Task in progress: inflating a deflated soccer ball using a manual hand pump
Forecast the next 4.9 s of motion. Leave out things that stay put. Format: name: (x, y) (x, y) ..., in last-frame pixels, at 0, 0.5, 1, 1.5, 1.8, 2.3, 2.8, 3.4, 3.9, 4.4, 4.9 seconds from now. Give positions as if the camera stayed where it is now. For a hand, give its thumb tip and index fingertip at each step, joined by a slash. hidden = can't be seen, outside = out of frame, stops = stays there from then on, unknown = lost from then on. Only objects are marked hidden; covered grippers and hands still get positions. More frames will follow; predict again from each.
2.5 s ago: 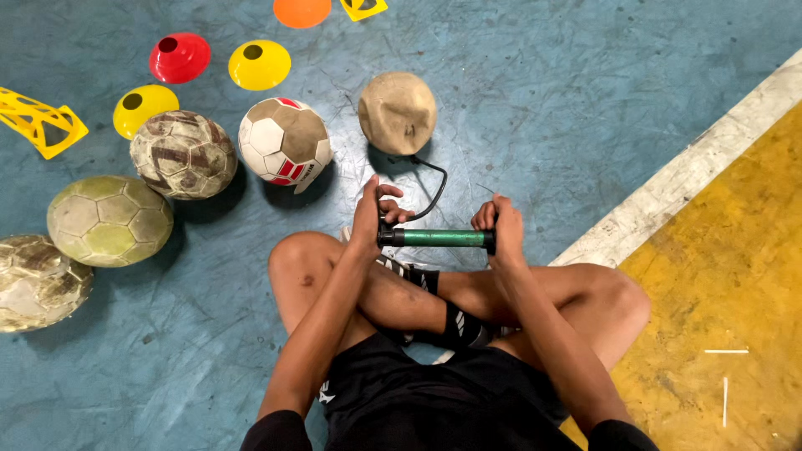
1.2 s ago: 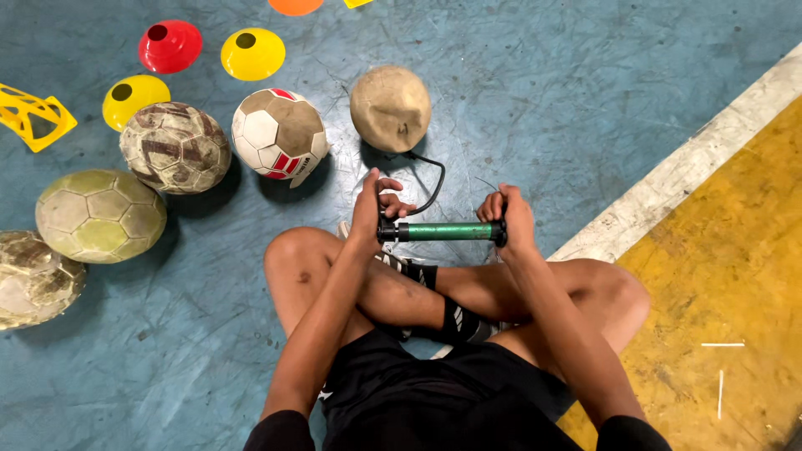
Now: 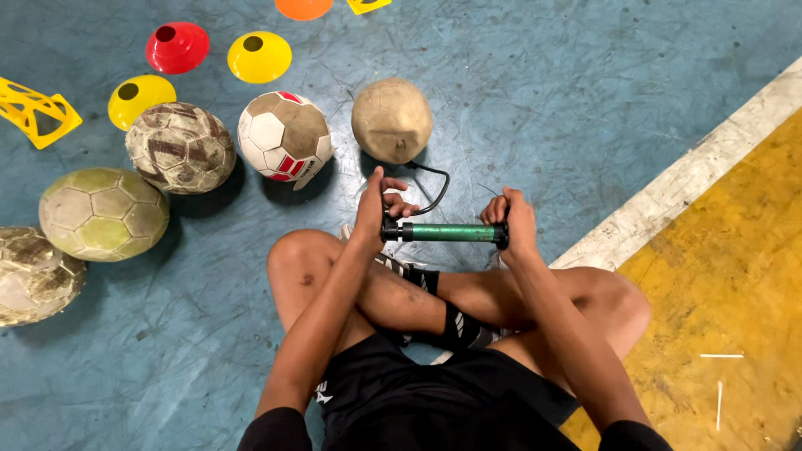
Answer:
green and black hand pump with hose: (445, 233) (462, 218) (440, 232) (458, 219) (444, 224) (445, 222) (448, 224) (444, 234) (449, 224) (441, 236) (455, 215)
left hand: (380, 168)/(405, 187) (349, 155)/(378, 172) (372, 171)/(399, 190) (348, 161)/(376, 179) (365, 161)/(394, 181) (353, 161)/(383, 179) (352, 164)/(383, 180) (352, 167)/(385, 188) (331, 159)/(370, 179) (370, 169)/(399, 190) (334, 156)/(369, 175)
right hand: (504, 187)/(497, 218) (568, 173)/(557, 205) (499, 186)/(491, 219) (564, 169)/(550, 200) (516, 176)/(503, 208) (528, 176)/(517, 207) (537, 178)/(521, 208) (519, 193)/(510, 222) (549, 184)/(534, 212) (499, 191)/(492, 222) (564, 169)/(550, 201)

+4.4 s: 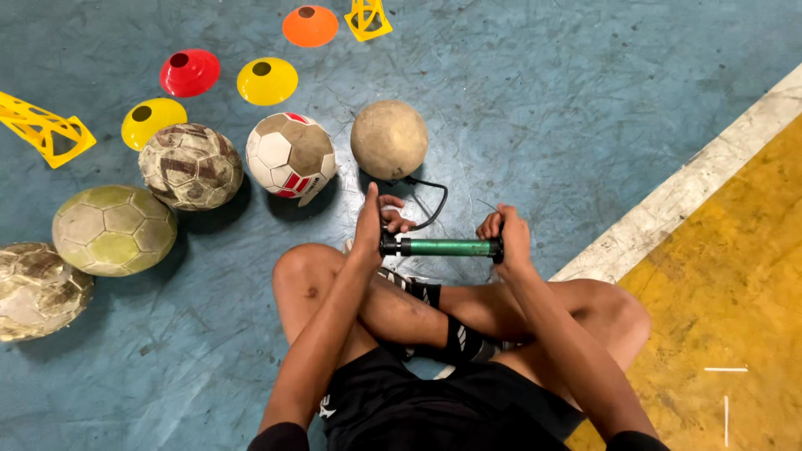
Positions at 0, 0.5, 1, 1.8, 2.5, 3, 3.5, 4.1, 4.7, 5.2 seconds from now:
green and black hand pump with hose: (442, 248) (455, 228) (440, 245) (448, 244) (452, 237) (443, 246) (452, 233) (439, 247) (456, 234) (449, 247)
left hand: (373, 184)/(402, 204) (339, 172)/(373, 190) (372, 180)/(401, 201) (365, 180)/(399, 200) (338, 178)/(370, 196) (365, 177)/(402, 198) (336, 171)/(368, 191) (365, 184)/(397, 205) (347, 172)/(386, 193) (364, 190)/(394, 209)
right hand: (498, 204)/(492, 234) (560, 182)/(548, 213) (503, 202)/(491, 233) (522, 200)/(508, 233) (551, 190)/(543, 223) (503, 200)/(496, 235) (553, 186)/(546, 220) (499, 200)/(491, 234) (552, 188)/(540, 224) (516, 198)/(506, 234)

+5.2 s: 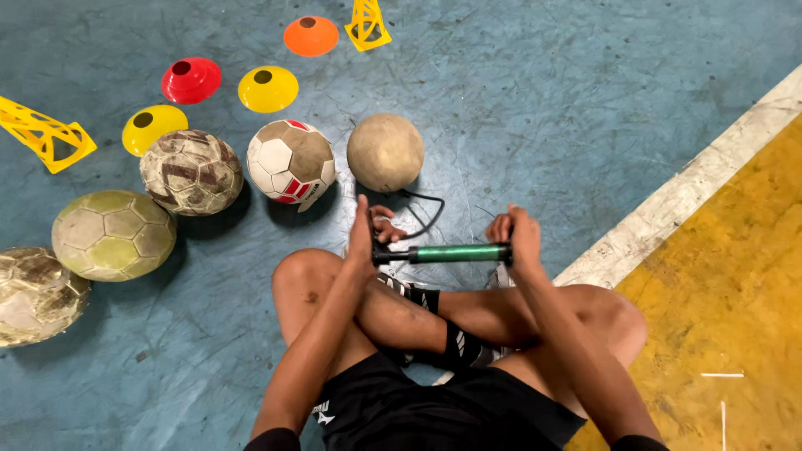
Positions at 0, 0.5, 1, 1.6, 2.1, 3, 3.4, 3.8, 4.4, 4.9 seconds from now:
green and black hand pump with hose: (445, 253) (451, 243) (443, 250) (447, 240) (438, 246) (444, 244) (455, 229) (443, 246) (454, 237) (439, 249)
left hand: (361, 197)/(391, 216) (345, 182)/(381, 202) (361, 189)/(395, 209) (354, 179)/(392, 199) (348, 190)/(379, 209) (357, 181)/(390, 201) (333, 174)/(369, 191) (365, 180)/(401, 201) (330, 181)/(364, 197) (357, 184)/(394, 204)
right hand: (510, 205)/(501, 240) (540, 199)/(528, 233) (505, 204)/(498, 238) (527, 192)/(514, 227) (505, 201)/(500, 233) (513, 198)/(506, 233) (561, 182)/(551, 216) (507, 201)/(495, 236) (559, 186)/(552, 222) (500, 201)/(494, 237)

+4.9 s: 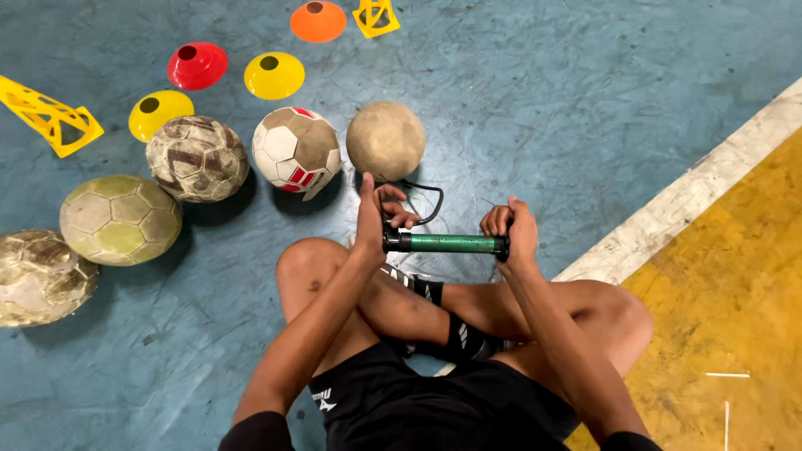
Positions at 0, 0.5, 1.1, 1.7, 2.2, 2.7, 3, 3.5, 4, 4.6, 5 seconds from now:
green and black hand pump with hose: (446, 243) (464, 227) (450, 244) (458, 238) (454, 244) (453, 231) (445, 247) (456, 229) (446, 245) (461, 227) (449, 240)
left hand: (365, 175)/(402, 197) (335, 168)/(375, 188) (370, 173)/(407, 199) (365, 173)/(399, 200) (360, 178)/(393, 203) (354, 162)/(392, 185) (375, 180)/(408, 207) (332, 164)/(373, 189) (379, 169)/(420, 203) (335, 164)/(382, 191) (372, 170)/(415, 201)
right hand: (510, 196)/(503, 232) (573, 177)/(566, 212) (514, 199)/(508, 234) (539, 186)/(529, 224) (530, 198)/(525, 232) (542, 180)/(528, 221) (504, 199)/(499, 234) (565, 183)/(556, 220) (504, 203)/(501, 236) (572, 176)/(561, 214) (516, 194)/(505, 231)

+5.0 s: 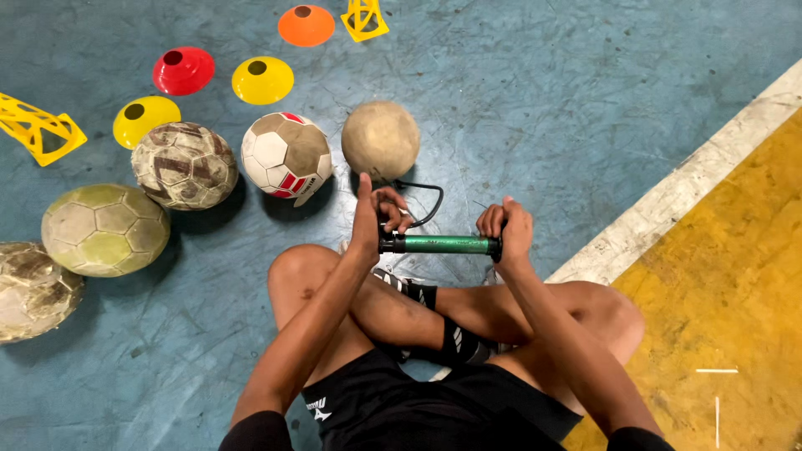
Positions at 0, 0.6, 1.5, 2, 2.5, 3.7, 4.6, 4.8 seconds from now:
green and black hand pump with hose: (440, 244) (453, 230) (448, 233) (443, 253) stops
small plain tan soccer ball: (380, 142) (380, 142) (380, 142) (380, 142) (380, 142) (389, 130) (388, 111) (402, 152)
left hand: (361, 176)/(405, 206) (327, 168)/(371, 197) (324, 170)/(362, 197) (363, 183)/(401, 214) (339, 193)/(374, 218) (410, 181)/(378, 129) (397, 136)/(362, 115) (415, 182)/(375, 153)
right hand: (505, 197)/(495, 235) (559, 182)/(549, 220) (554, 186)/(542, 225) (513, 208)/(501, 247) (532, 203)/(527, 240) (469, 208)/(474, 225) (409, 130)/(421, 126) (420, 178)/(444, 154)

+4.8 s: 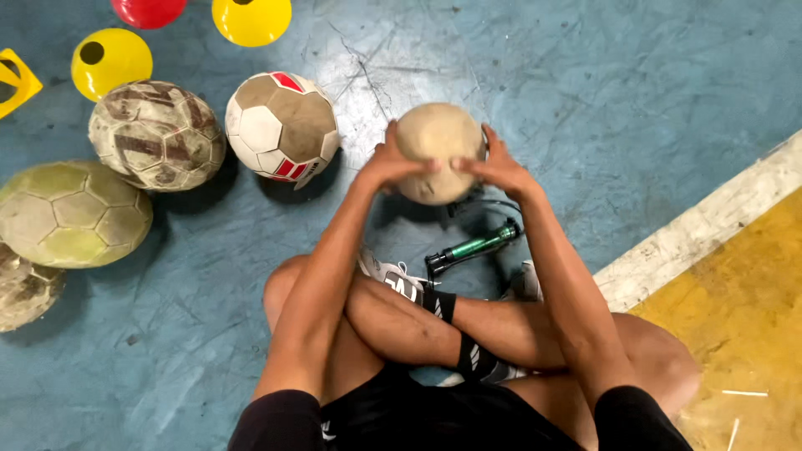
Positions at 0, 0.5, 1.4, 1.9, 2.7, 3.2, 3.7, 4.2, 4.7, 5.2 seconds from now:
small plain tan soccer ball: (437, 153) (442, 139) (446, 154) (436, 174) (436, 180) (427, 168) (450, 152) (446, 157) (428, 163) (427, 167)
left hand: (445, 166)/(396, 117) (444, 131)/(397, 108) (409, 129)/(423, 115) (388, 131)/(397, 144) (379, 161)/(386, 165) (342, 164)/(384, 165) (430, 151)/(424, 128) (420, 131)/(423, 124) (383, 177)/(388, 153) (382, 173)/(380, 157)
right hand: (451, 160)/(482, 124) (453, 130)/(486, 127) (498, 124)/(476, 116) (480, 141)/(467, 128) (488, 155)/(475, 147) (469, 141)/(460, 138) (510, 141)/(494, 130) (490, 133)/(475, 118) (457, 174)/(453, 138) (464, 160)/(457, 135)

